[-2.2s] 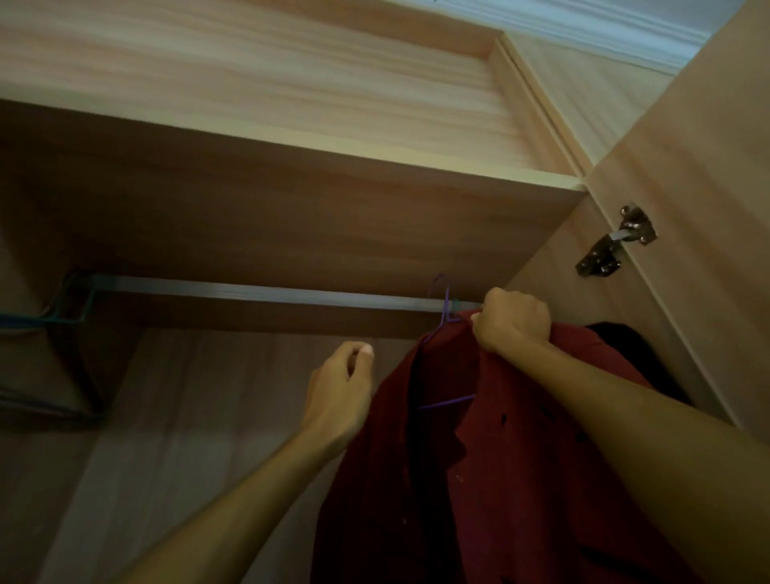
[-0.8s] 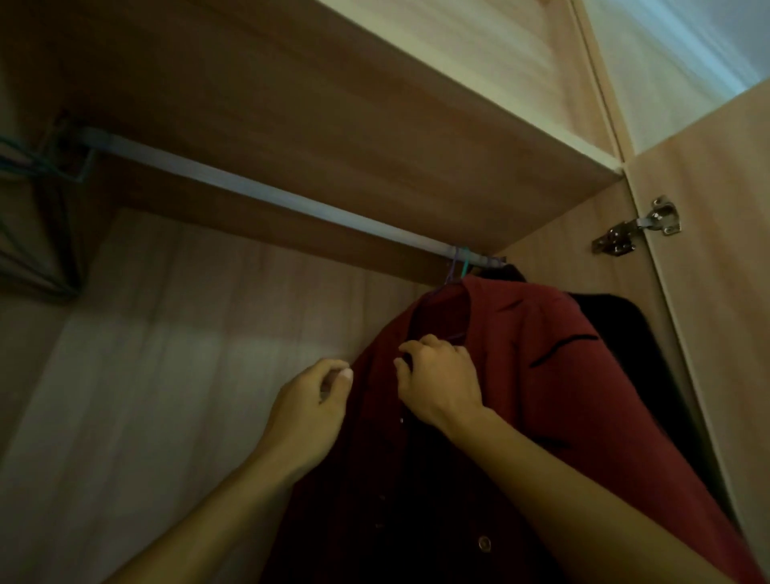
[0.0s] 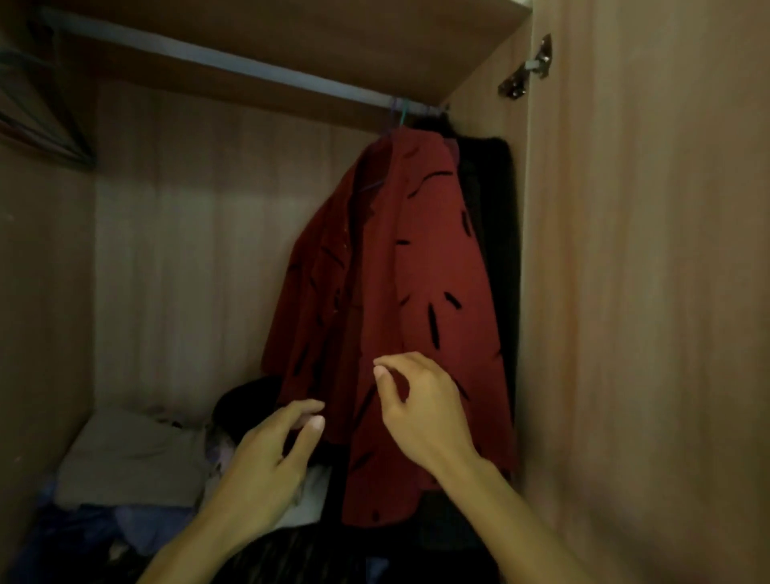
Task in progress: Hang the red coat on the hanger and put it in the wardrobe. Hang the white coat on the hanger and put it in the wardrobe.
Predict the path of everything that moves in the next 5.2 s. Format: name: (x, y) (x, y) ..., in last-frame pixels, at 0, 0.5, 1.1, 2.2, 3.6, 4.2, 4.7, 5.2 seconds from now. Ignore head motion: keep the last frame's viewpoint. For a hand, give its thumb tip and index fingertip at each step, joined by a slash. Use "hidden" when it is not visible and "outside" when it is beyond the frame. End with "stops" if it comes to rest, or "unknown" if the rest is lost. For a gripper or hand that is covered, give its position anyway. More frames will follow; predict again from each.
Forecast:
left hand: (320, 420)/(333, 399) outside unknown
right hand: (381, 369)/(373, 361) outside/(465, 567) unknown

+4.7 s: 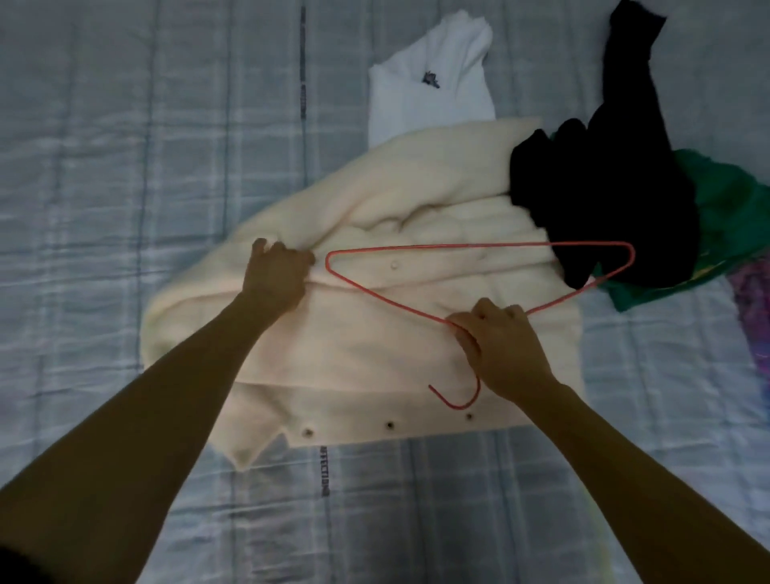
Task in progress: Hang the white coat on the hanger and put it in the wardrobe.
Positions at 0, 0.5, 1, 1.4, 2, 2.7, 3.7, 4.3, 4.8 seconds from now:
fluffy white buttoned coat: (367, 289) (405, 339) outside hidden hidden hidden hidden hidden hidden
red wire hanger: (479, 283) (523, 318) hidden hidden hidden hidden hidden hidden hidden
left hand: (296, 276)/(310, 256) (392, 260)/(356, 277) unknown
right hand: (452, 321)/(455, 320) (559, 413)/(519, 327) unknown

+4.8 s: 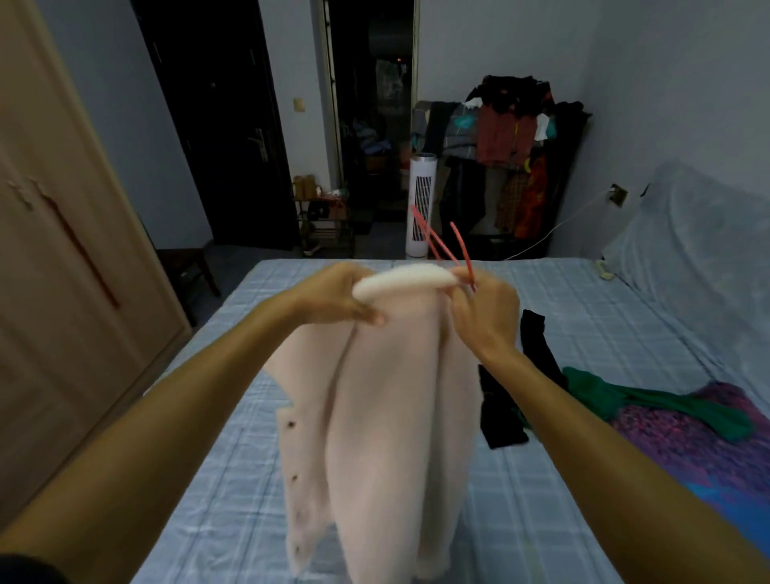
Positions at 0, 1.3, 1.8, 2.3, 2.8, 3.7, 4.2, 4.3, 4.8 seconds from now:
fluffy white buttoned coat: (379, 415) (407, 429) (403, 428) (420, 422) (442, 423) (373, 382) (388, 377) (406, 374) (430, 310)
red wire hanger: (448, 255) (473, 368) (447, 380) (447, 382) (472, 377) (410, 294) (368, 306) (388, 301) (421, 234)
left hand: (382, 318)/(379, 303) (357, 283)/(345, 282) (368, 288)/(359, 292) (426, 297)/(418, 304) (457, 355)/(442, 324) (379, 275)/(378, 250) (311, 304)/(311, 281) (337, 293)/(332, 275) (381, 231)/(372, 227)
right hand: (455, 284)/(449, 271) (515, 324)/(493, 353) (459, 345)/(461, 366) (448, 339)/(440, 354) (478, 331)/(466, 348) (451, 377)/(491, 365) (525, 282)/(515, 292) (523, 272)/(513, 286) (504, 242)/(527, 220)

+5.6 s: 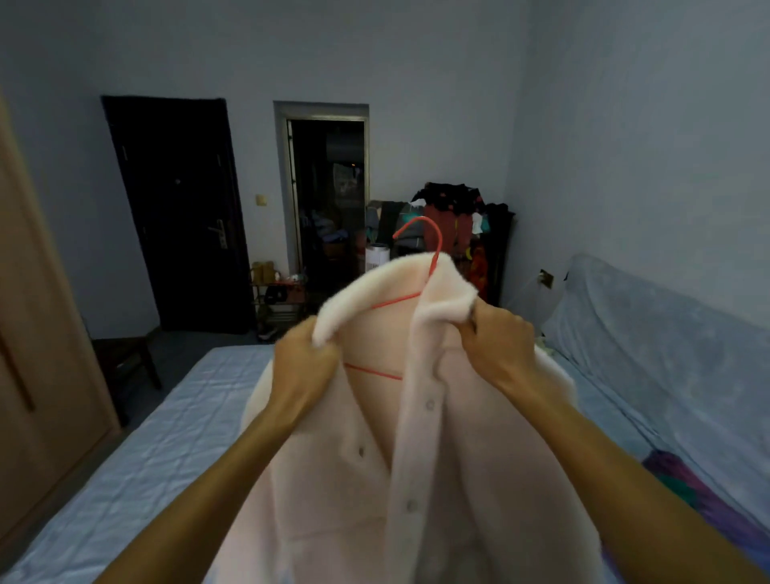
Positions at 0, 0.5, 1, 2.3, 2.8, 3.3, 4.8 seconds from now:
fluffy white buttoned coat: (403, 434) (401, 404) (369, 428) (338, 448) (202, 529) outside hidden
red wire hanger: (403, 325) (399, 327) (349, 327) (281, 335) (61, 410) hidden hidden
left hand: (336, 331)/(338, 322) (372, 295)/(360, 281) (307, 287)/(304, 290) (224, 307)/(214, 293) outside unknown
right hand: (459, 304)/(467, 307) (441, 320)/(447, 318) (485, 333)/(493, 352) (345, 304)/(342, 294) (172, 346)/(176, 339) outside unknown

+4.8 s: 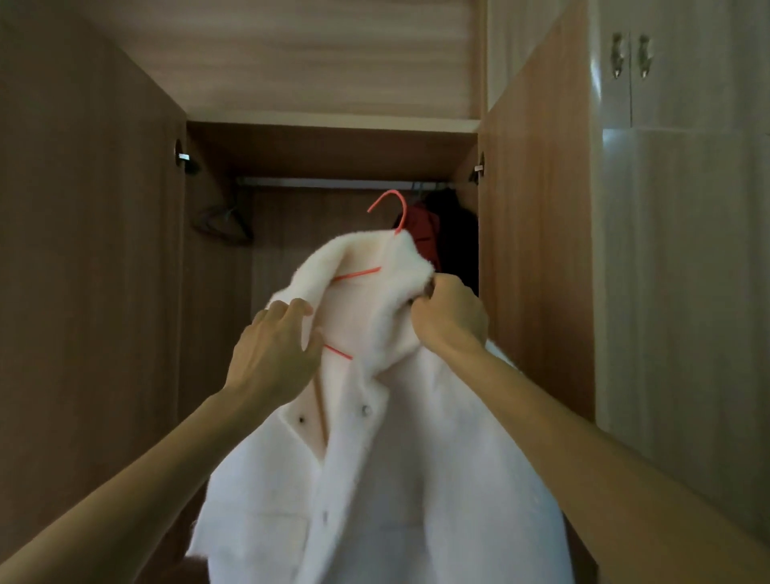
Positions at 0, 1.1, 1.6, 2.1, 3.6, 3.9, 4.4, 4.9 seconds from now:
fluffy white buttoned coat: (379, 434) (364, 291) (389, 263) (399, 254) (367, 303) stops
red wire hanger: (371, 301) (351, 233) (371, 222) (373, 223) (365, 243) (365, 243) hidden hidden
left hand: (320, 326)/(311, 303) (333, 238)/(333, 239) (357, 227)/(360, 231) (361, 229)/(365, 232) (320, 312)/(325, 313) (317, 343)/(322, 343) (319, 411)/(325, 407) (340, 497)/(351, 496)
right hand: (427, 293)/(424, 289) (382, 213)/(395, 210) (398, 197)/(407, 195) (400, 198)/(406, 196) (329, 299)/(331, 293) (329, 334)/(329, 326) (352, 405)/(351, 395) (363, 507)/(374, 506)

